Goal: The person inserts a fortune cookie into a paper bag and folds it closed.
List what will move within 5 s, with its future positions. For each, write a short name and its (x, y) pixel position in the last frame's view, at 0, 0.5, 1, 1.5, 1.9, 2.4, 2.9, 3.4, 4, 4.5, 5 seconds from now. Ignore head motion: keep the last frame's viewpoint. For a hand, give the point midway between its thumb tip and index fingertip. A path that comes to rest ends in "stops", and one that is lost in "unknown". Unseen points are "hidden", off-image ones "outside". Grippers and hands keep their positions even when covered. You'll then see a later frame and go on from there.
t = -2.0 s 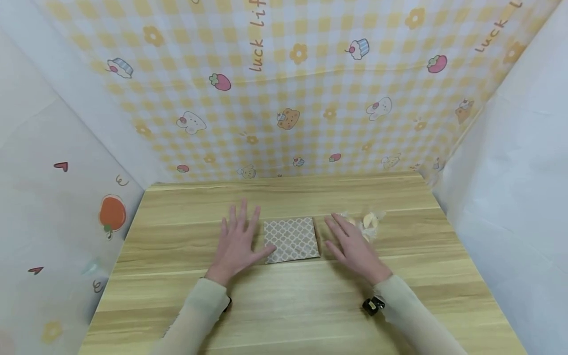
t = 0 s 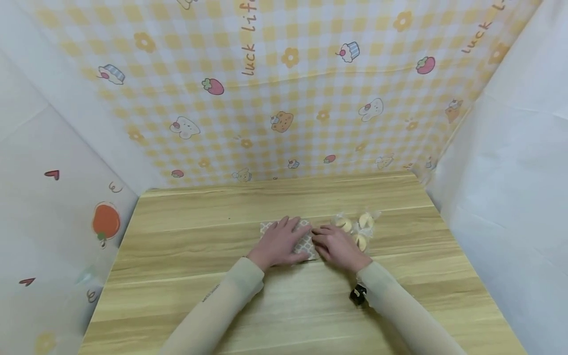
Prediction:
wrapped fortune cookie: (360, 242) (360, 242) (360, 242) (360, 242) (360, 242) (360, 242) (360, 242) (360, 242) (352, 255) (344, 248) (330, 238)
left hand: (308, 242) (313, 247) (314, 249) (310, 251) (302, 251) (300, 246) (295, 238) (294, 242) stops
right hand: (309, 244) (310, 246) (310, 246) (311, 246) (310, 245) (310, 245) (320, 237) (362, 233) (352, 254) (346, 248) (332, 239)

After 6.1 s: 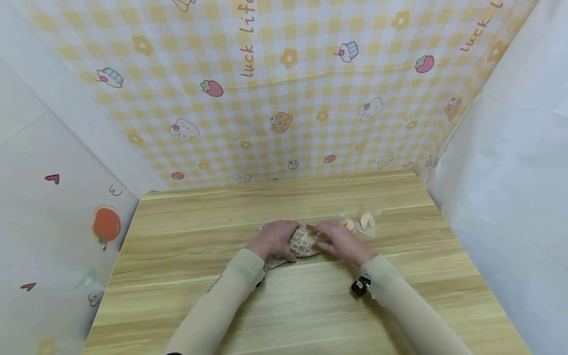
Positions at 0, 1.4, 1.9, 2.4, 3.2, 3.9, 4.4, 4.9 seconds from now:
right hand: (309, 242) (301, 245) (300, 245) (299, 248) (296, 251) stops

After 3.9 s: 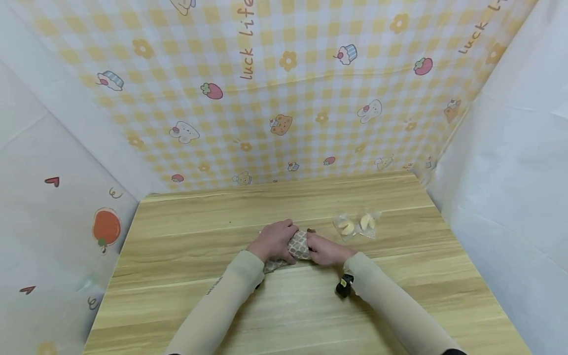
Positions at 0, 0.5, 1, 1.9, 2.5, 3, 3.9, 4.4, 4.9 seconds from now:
wrapped fortune cookie: (346, 228) (346, 228) (346, 228) (346, 228) (346, 228) (339, 233) (333, 232) (332, 231) (321, 237)
right hand: (296, 255) (294, 254) (296, 254) (323, 234) (341, 224) (343, 226) (335, 235) (334, 234) (322, 239)

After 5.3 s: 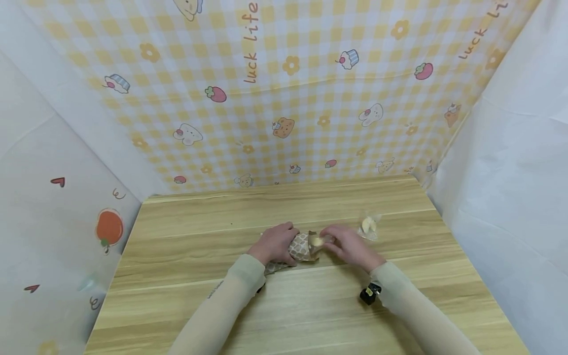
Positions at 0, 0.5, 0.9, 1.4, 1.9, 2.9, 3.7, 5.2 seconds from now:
right hand: (318, 243) (314, 245) (312, 251) (308, 250) (304, 249) (300, 251) stops

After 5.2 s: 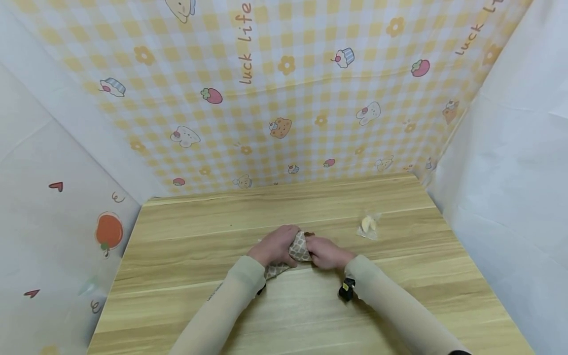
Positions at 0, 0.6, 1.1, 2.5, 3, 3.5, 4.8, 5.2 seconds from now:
wrapped fortune cookie: (368, 224) (368, 224) (368, 224) (366, 230) (364, 231) (359, 233) (314, 246) (310, 245)
right hand: (301, 255) (299, 251) (324, 233) (369, 228) (369, 232) (362, 234) (319, 248) (311, 245)

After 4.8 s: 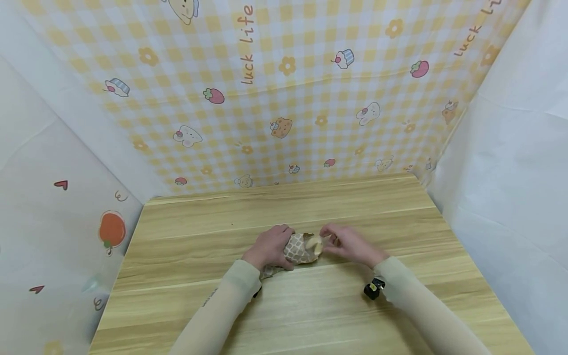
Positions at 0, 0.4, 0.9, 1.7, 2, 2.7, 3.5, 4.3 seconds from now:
right hand: (319, 246) (311, 244) (307, 243) (300, 248) (298, 248) (299, 248) (295, 253) (294, 252)

